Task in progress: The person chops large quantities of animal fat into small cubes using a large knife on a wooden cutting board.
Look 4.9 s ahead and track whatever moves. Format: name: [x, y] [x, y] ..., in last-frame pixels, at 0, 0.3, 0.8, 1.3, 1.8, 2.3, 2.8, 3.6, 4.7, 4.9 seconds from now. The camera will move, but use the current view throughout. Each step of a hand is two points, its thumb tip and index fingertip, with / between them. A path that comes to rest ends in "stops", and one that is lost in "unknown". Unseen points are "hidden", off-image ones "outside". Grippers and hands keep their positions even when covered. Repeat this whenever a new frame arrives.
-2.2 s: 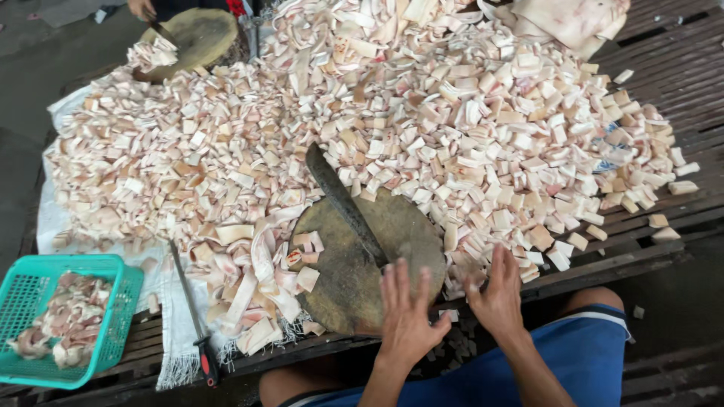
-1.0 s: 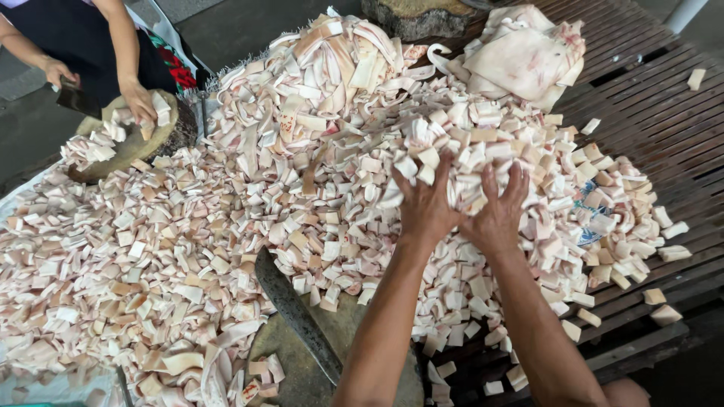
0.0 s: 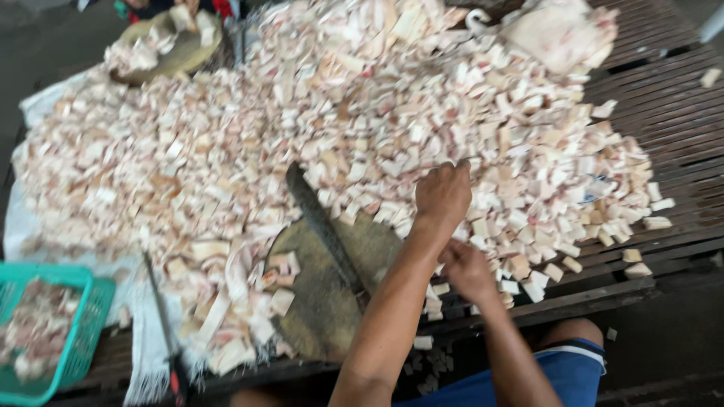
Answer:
large machete knife: [337, 251] [337, 251] [336, 257] [380, 309] [426, 319] [409, 309] [421, 311] [397, 342] [383, 347] [388, 340]
strip of pale fat: [243, 258] [243, 258] [246, 252] [296, 259] [385, 320] [380, 328] [380, 330] [377, 337] stops
left hand: [460, 180]/[462, 174] [360, 267]/[358, 251] [239, 270]/[227, 269] [277, 272]/[276, 259] [367, 329]/[371, 319] [375, 359]/[356, 331] [374, 360]/[361, 339] [378, 362]/[363, 341] [372, 358]/[367, 352] [374, 363]/[369, 356]
right hand: [443, 252]/[440, 250] [368, 331]/[376, 294] [366, 293]/[363, 274] [414, 336]/[408, 330] [462, 364]/[461, 325] [462, 368]/[460, 344] [472, 369]/[469, 342] [449, 377]/[426, 342] [439, 382]/[417, 347] [449, 386]/[440, 353]

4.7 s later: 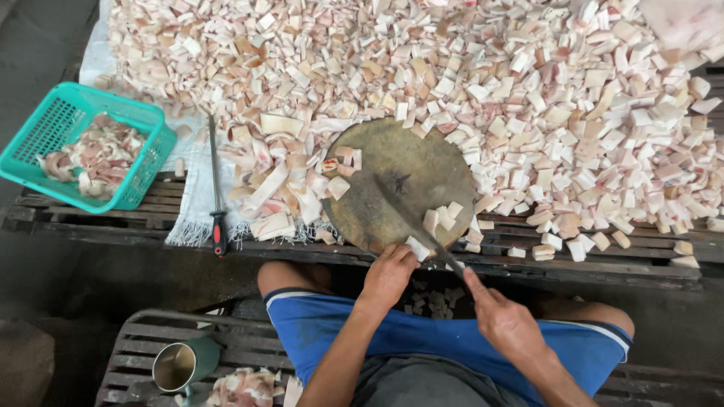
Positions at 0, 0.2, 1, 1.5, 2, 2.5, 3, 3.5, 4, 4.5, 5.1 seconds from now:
large machete knife: [443, 253] [467, 236] [470, 219] [488, 235] [589, 194] [502, 204] [483, 204] [471, 208] [456, 215] [435, 261] [454, 198]
flat white fat strip: hidden hidden [279, 184] [332, 199] [418, 259] [424, 254] [423, 253] [418, 246] [408, 249] [403, 257] hidden
left hand: [416, 270]/[412, 264] [418, 274]/[414, 266] [283, 202]/[260, 184] [328, 212]/[329, 195] [402, 271]/[406, 258] [418, 275]/[409, 246] [413, 269]/[405, 255] [421, 261]/[409, 244] [407, 266]/[397, 253] [355, 241]/[344, 228] [327, 160]/[282, 158]
right hand: [478, 305]/[466, 268] [497, 303]/[502, 268] [488, 263]/[489, 233] [496, 283]/[506, 251] [568, 311]/[611, 295] [517, 296]/[531, 265] [505, 292]/[514, 265] [498, 295]/[506, 263] [487, 298]/[491, 265] [474, 327]/[469, 292] [480, 249]/[481, 220]

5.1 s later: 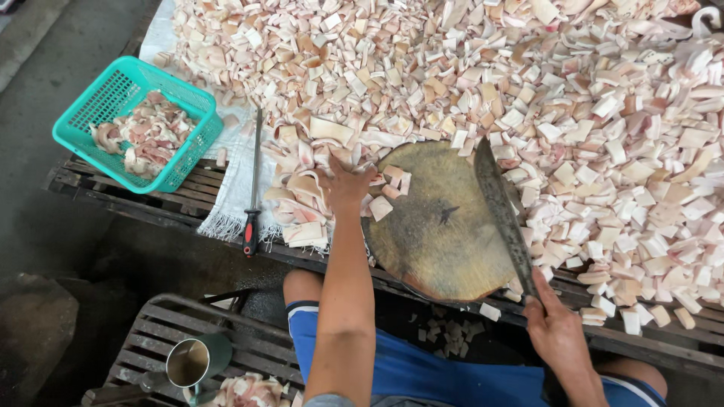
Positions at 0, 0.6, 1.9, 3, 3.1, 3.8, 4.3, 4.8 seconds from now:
large machete knife: [512, 240] [481, 207] [487, 214] [517, 276] [518, 278] [542, 296] [609, 274] [591, 274]
bunch of fat strips: [356, 172] [350, 168] [407, 195] [451, 235] stops
tan-skinned fat strip: hidden hidden hidden hidden [406, 223] [487, 266] [502, 284] [494, 288]
left hand: [376, 171]/[328, 161] [367, 185]/[332, 163] [412, 239]/[390, 194] [434, 245]/[422, 235] [423, 232]/[408, 227] [477, 281]/[476, 252] [483, 289]/[490, 265] [472, 310]/[473, 290]
right hand: [533, 304]/[540, 271] [492, 230]/[494, 209] [499, 224]/[500, 200] [522, 316]/[521, 306] [522, 317]/[519, 306] [554, 358]/[570, 319] [596, 376]/[632, 356] [588, 376]/[615, 349]

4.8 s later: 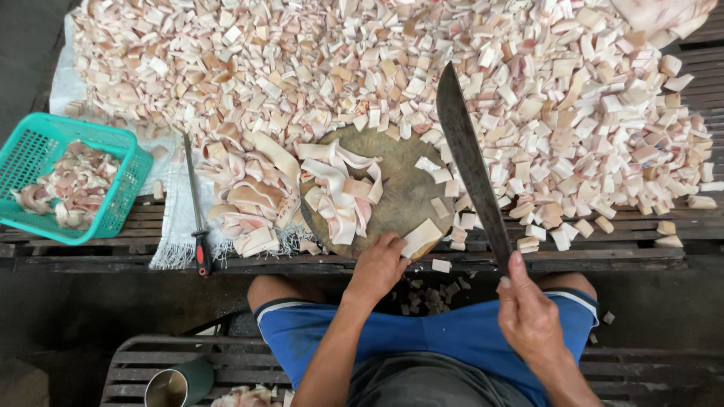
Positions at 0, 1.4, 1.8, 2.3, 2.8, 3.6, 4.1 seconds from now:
large machete knife: [483, 201] [450, 261] [490, 221] [483, 234] [442, 248] [453, 256] [497, 222]
thin white fat strip: [376, 181] [376, 181] [379, 177] [431, 236] [420, 240] [412, 244] hidden
left hand: [406, 263]/[404, 246] [374, 231]/[371, 224] [387, 198]/[373, 184] [411, 247]/[418, 237] [391, 264]/[403, 251] [361, 220]/[370, 193] [361, 208]/[358, 192]
right hand: [502, 286]/[511, 256] [492, 333]/[489, 294] [517, 284]/[518, 250] [506, 299]/[512, 262] [479, 309]/[473, 271] [493, 332]/[490, 293] [522, 285]/[524, 249]

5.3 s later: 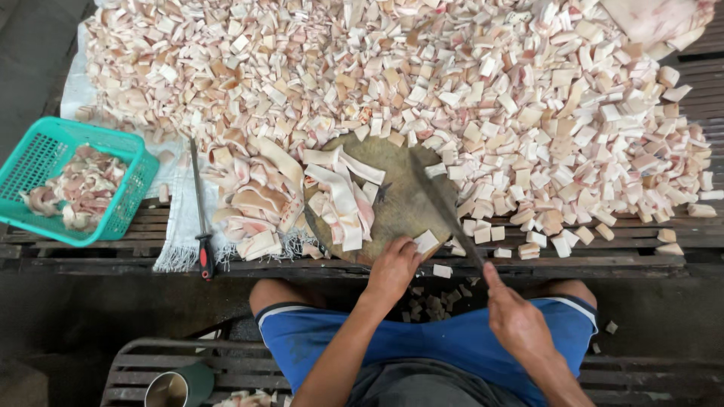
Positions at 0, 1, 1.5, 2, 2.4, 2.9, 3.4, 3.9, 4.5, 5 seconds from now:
large machete knife: [462, 235] [457, 250] [502, 228] [507, 231] [494, 235] [505, 217] [487, 222] [474, 233] [478, 234] [471, 257]
long white fat strip: [360, 168] [360, 168] [363, 175] [392, 171] [448, 230] [427, 238] [422, 245] [429, 236] [421, 244] [414, 252]
long cream fat strip: hidden hidden hidden hidden [384, 211] [384, 211] [384, 211] [384, 211] [384, 211] [398, 251]
left hand: [421, 259]/[416, 249] [379, 238]/[385, 227] [353, 164]/[358, 162] [386, 184]/[385, 177] [432, 251]/[432, 218] [393, 258]/[399, 239] [408, 248]/[402, 240] [411, 244]/[408, 239] [411, 242]/[408, 242] [387, 235]/[398, 219]
right hand: [491, 301]/[487, 266] [489, 316]/[488, 280] [525, 297]/[527, 262] [525, 297]/[534, 262] [517, 299]/[522, 262] [530, 297]/[541, 261] [509, 292]/[519, 261] [502, 296]/[505, 260] [507, 306]/[510, 269] [499, 330]/[502, 291]

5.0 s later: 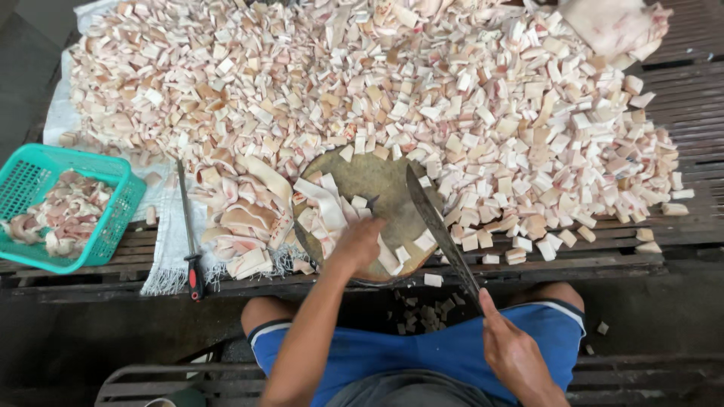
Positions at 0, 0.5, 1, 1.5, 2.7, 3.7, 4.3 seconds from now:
large machete knife: [456, 258] [441, 276] [486, 232] [482, 225] [432, 245] [434, 271] [467, 232]
long cream fat strip: [385, 254] [388, 248] [427, 219] [411, 246] [408, 245] hidden hidden
left hand: [374, 239]/[384, 222] [370, 243]/[374, 232] [408, 225]/[410, 230] [400, 269]/[395, 259] [397, 250]/[396, 241] [352, 230]/[334, 212] [338, 199]/[325, 185]
right hand: [486, 328]/[487, 289] [485, 335]/[478, 297] [512, 297]/[514, 261] [506, 308]/[517, 278] [469, 303]/[463, 266] [475, 325]/[466, 287] [492, 287]/[493, 253]

